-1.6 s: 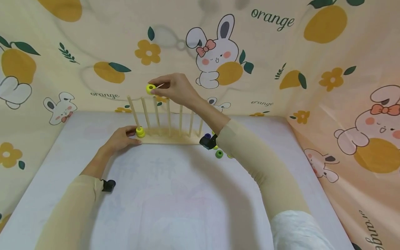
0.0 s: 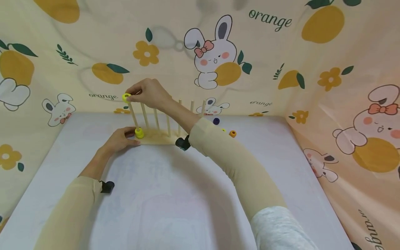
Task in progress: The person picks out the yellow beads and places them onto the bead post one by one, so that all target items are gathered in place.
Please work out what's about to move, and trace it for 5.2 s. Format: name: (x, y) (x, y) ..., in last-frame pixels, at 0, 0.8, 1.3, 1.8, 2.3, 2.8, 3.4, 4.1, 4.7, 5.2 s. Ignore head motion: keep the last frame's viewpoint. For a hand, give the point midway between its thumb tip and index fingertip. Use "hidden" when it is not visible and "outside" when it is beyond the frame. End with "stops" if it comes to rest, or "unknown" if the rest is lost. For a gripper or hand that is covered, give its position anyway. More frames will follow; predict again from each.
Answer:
yellow bead: (126, 97) (126, 100) (138, 129) stops
right hand: (130, 98) (132, 97) (133, 94) (144, 87) (165, 88) (187, 89) (204, 95) (222, 114) (232, 132) (237, 144)

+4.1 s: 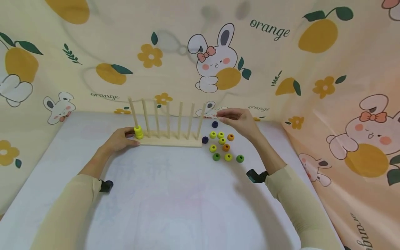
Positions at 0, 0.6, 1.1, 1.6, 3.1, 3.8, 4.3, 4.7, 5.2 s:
yellow bead: (229, 157) (229, 157) (229, 157) (229, 157) (229, 149) (228, 133) (228, 122) (225, 114) (218, 105)
right hand: (222, 117) (230, 135) (235, 146) (234, 153) (233, 149) (230, 134) (232, 122) (228, 114) (220, 105)

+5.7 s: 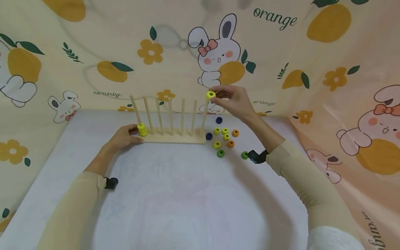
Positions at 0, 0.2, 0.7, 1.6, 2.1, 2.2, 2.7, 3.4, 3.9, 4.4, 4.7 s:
yellow bead: (211, 95) (205, 94) (191, 93) (172, 90) (159, 90) (156, 90) (147, 88) (133, 90) (130, 93) (131, 98) (140, 123)
right hand: (214, 96) (209, 95) (195, 94) (176, 90) (162, 91) (160, 91) (151, 89) (137, 89) (134, 93) (135, 97) (136, 93)

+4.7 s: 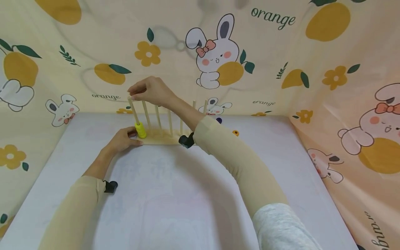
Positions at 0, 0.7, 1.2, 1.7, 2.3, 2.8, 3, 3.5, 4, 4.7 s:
right hand: (134, 95) (152, 84) (173, 84) (191, 85) (209, 92) (220, 101) (222, 104) (227, 114) (229, 123) (230, 135)

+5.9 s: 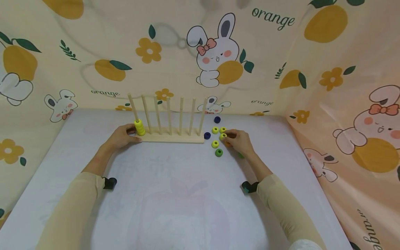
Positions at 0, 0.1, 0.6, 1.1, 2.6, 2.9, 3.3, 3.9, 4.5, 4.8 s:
yellow bead: (223, 137) (224, 135) (227, 125) (229, 114) (210, 89) (202, 86) (189, 84) (170, 87) (154, 88) (147, 87)
right hand: (227, 135) (227, 134) (230, 124) (232, 113) (213, 88) (205, 86) (193, 85) (173, 88) (158, 87) (151, 87)

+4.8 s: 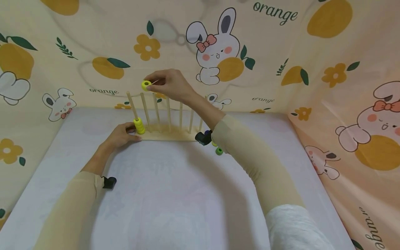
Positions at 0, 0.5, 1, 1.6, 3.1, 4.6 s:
yellow bead: (146, 85) (135, 85) (128, 88) (126, 92) (136, 118) (136, 118)
right hand: (149, 85) (140, 85) (133, 88) (131, 92) (155, 82) (206, 89)

